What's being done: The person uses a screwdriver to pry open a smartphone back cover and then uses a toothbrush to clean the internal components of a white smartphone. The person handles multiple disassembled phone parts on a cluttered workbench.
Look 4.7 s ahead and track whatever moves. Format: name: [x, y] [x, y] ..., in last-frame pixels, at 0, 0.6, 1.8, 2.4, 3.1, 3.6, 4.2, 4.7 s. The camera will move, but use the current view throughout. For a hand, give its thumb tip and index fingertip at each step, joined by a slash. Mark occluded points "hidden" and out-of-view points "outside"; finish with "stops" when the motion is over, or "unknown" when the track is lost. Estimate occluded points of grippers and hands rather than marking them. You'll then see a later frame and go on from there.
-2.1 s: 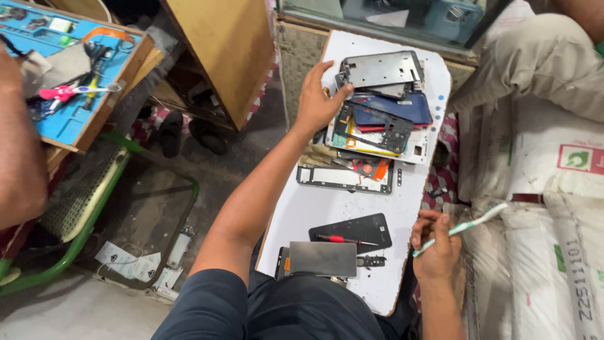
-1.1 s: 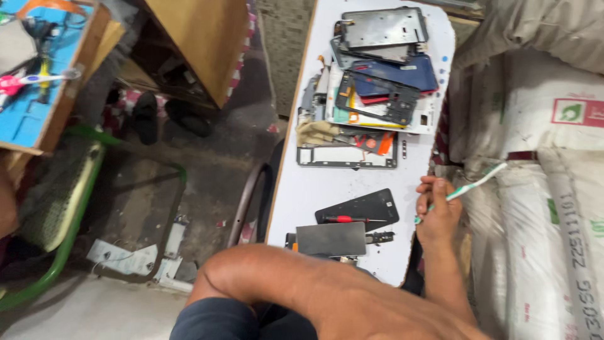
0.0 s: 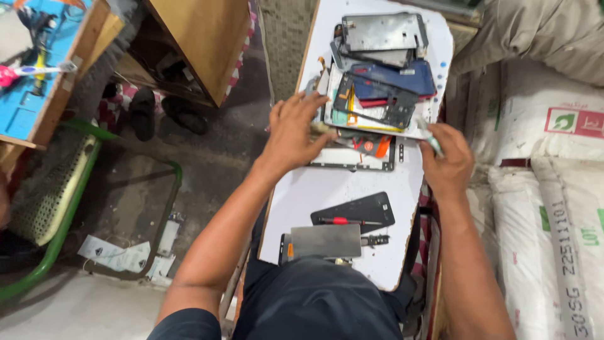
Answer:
green and white toothbrush: [430, 139] [442, 137] [440, 162] [451, 174] [487, 180] [497, 184] stops
white tablet chassis with blue circuit board: [377, 109] [379, 103] [357, 137] [374, 136] [440, 125] [452, 122] stops
silver battery with yellow edges: [372, 113] [372, 113] [372, 113] [372, 113] [372, 113] [372, 113] [388, 120] [374, 118]
gray-blue glossy phone back cover: hidden hidden hidden hidden [371, 162] [402, 64] [407, 77] [407, 77]
left hand: [334, 137]/[326, 98] [331, 117]/[325, 90] [301, 132]/[302, 123] [322, 110]/[330, 104] [332, 152]/[335, 133] [352, 48]/[349, 27] [342, 115]/[356, 98] [314, 103]/[328, 95]
right hand: [422, 142]/[430, 125] [441, 128]/[439, 120] [405, 152]/[414, 142] [420, 166]/[413, 163] [483, 164]/[456, 155] [493, 166]/[474, 159] stops

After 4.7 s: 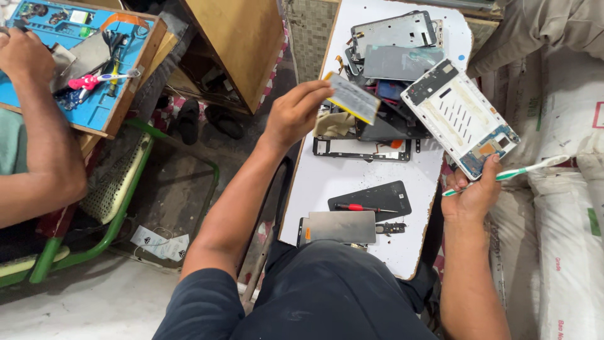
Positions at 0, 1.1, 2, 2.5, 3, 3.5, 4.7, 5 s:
green and white toothbrush: [508, 175] [475, 169] [424, 206] [405, 214] [401, 215] [404, 211] [421, 198] [421, 193]
white tablet chassis with blue circuit board: [460, 119] [400, 137] [372, 192] [373, 198] [369, 199] [368, 194] [373, 189] [347, 167]
silver battery with yellow edges: [352, 97] [392, 134] [372, 198] [371, 204] [367, 205] [366, 199] [372, 192] [349, 170]
left hand: [319, 98]/[329, 90] [375, 158]/[358, 142] [349, 204]/[350, 173] [351, 196]/[349, 175] [340, 195]/[348, 179] [341, 208]/[344, 186] [351, 200]/[357, 186] [335, 184]/[335, 166]
right hand: [500, 157]/[481, 152] [443, 159]/[437, 161] [390, 221]/[399, 187] [374, 228]/[378, 206] [369, 230]/[376, 207] [373, 222]/[379, 195] [384, 209]/[382, 191] [424, 198]/[408, 181]

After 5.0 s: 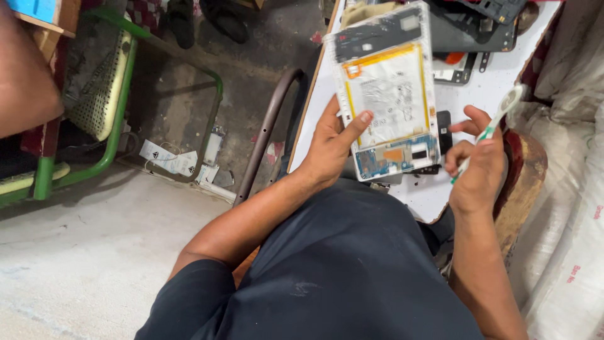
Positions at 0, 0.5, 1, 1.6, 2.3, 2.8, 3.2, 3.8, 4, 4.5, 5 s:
green and white toothbrush: [487, 132] [493, 130] [453, 145] [410, 163] [449, 153] [419, 177] [439, 167] [489, 169] [455, 162] [457, 173] [460, 178]
white tablet chassis with blue circuit board: [385, 93] [392, 98] [359, 167] [352, 167] [347, 170] [343, 173] [339, 170] [345, 167] [347, 169] [347, 161] [346, 167]
silver battery with yellow edges: [387, 96] [392, 100] [353, 170] [352, 175] [349, 178] [345, 181] [341, 179] [347, 176] [350, 180] [367, 169] [363, 174]
left hand: [367, 116]/[368, 91] [381, 139]/[374, 105] [375, 119]/[384, 68] [380, 144]/[393, 107] [379, 145]/[391, 106] [373, 146]/[395, 112] [368, 147]/[389, 113] [372, 149]/[395, 115] [376, 147]/[399, 113] [396, 161]/[367, 131] [395, 164]/[371, 130]
right hand: [492, 140]/[468, 114] [447, 137]/[447, 125] [418, 166]/[410, 151] [434, 184]/[421, 157] [466, 181]/[451, 144] [438, 202]/[421, 181] [451, 200]/[438, 167] [461, 184]/[462, 165] [419, 176]/[430, 166] [417, 173]/[425, 166] [417, 174]/[421, 171]

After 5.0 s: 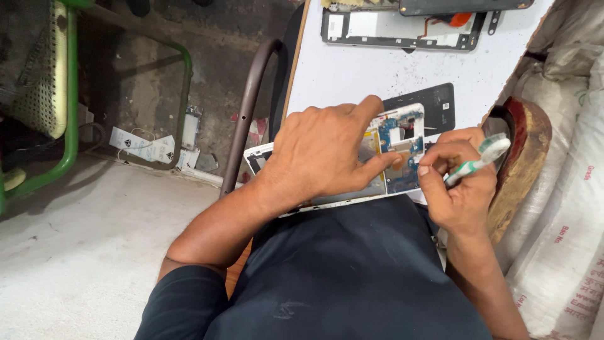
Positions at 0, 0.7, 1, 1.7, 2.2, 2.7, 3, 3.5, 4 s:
green and white toothbrush: [470, 167] [444, 152] [424, 153] [464, 172] [542, 220] outside [561, 166] [520, 223] [580, 236]
white tablet chassis with blue circuit board: [338, 162] [336, 161] [334, 163] [335, 163] [351, 152] [409, 159] [401, 164] [407, 167] [392, 156]
silver battery with yellow edges: [359, 170] [361, 187] [359, 188] [355, 188] [368, 164] [395, 184] [389, 192] [388, 200] [374, 192]
left hand: [396, 160]/[364, 118] [397, 159]/[363, 122] [395, 161]/[360, 127] [393, 158]/[360, 120] [406, 158]/[376, 114] [419, 150]/[401, 105] [421, 139]/[408, 63] [422, 141]/[436, 113] [408, 130]/[415, 109]
right hand: [419, 163]/[424, 160] [414, 158]/[417, 140] [410, 160]/[414, 142] [412, 161]/[419, 153] [448, 166]/[475, 154] [488, 99]/[506, 88] [473, 111]/[486, 88] [461, 131]/[478, 117] [518, 211]/[549, 142]

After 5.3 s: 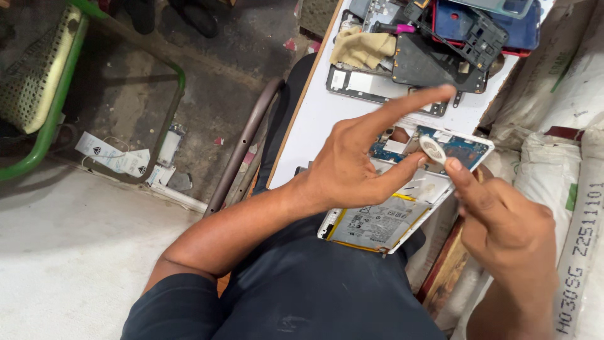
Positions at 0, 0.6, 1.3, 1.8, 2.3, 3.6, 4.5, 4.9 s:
green and white toothbrush: [453, 168] [493, 158] [474, 182] [484, 194] [508, 199] [526, 211] [471, 189] [468, 194]
white tablet chassis with blue circuit board: [404, 186] [390, 185] [394, 185] [390, 185] [387, 186] [404, 181] [381, 174] [383, 173]
silver battery with yellow edges: [377, 222] [363, 221] [368, 220] [364, 222] [362, 222] [382, 210] [358, 200] [359, 197]
left hand: [414, 160]/[432, 102] [406, 163]/[414, 109] [404, 156]/[409, 124] [409, 159]/[415, 123] [410, 157]/[425, 107] [408, 171]/[401, 145] [407, 147]/[408, 122] [408, 145]/[417, 117]
right hand: [483, 202]/[456, 162] [512, 195]/[503, 175] [431, 160]/[451, 154] [447, 153]/[460, 145] [455, 146]/[465, 139] [435, 171]/[466, 158] [433, 146]/[437, 135] [427, 143]/[436, 138]

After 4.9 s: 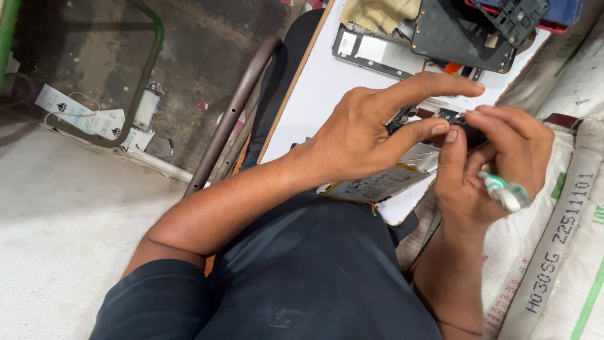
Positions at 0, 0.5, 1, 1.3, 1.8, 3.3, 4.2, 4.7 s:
green and white toothbrush: [498, 187] [481, 173] [496, 224] [513, 190] [523, 188] [508, 177] [493, 178] [487, 172]
white tablet chassis with blue circuit board: [404, 158] [402, 156] [422, 153] [428, 154] [423, 153] [414, 147] [411, 144] [408, 142]
silver battery with yellow edges: [374, 182] [374, 181] [384, 182] [386, 183] [385, 182] [381, 175] [381, 171] [380, 169]
left hand: [441, 128]/[459, 95] [437, 121]/[452, 99] [438, 129]/[440, 109] [431, 136]/[444, 106] [439, 138]/[445, 106] [434, 115]/[426, 98] [438, 102]/[425, 92] [421, 102]/[423, 87]
right hand: [456, 125]/[470, 120] [458, 125]/[465, 123] [464, 145]/[485, 141] [445, 154]/[464, 135] [475, 162]/[487, 142] [457, 162]/[452, 149] [439, 162]/[438, 150] [434, 156]/[434, 149]

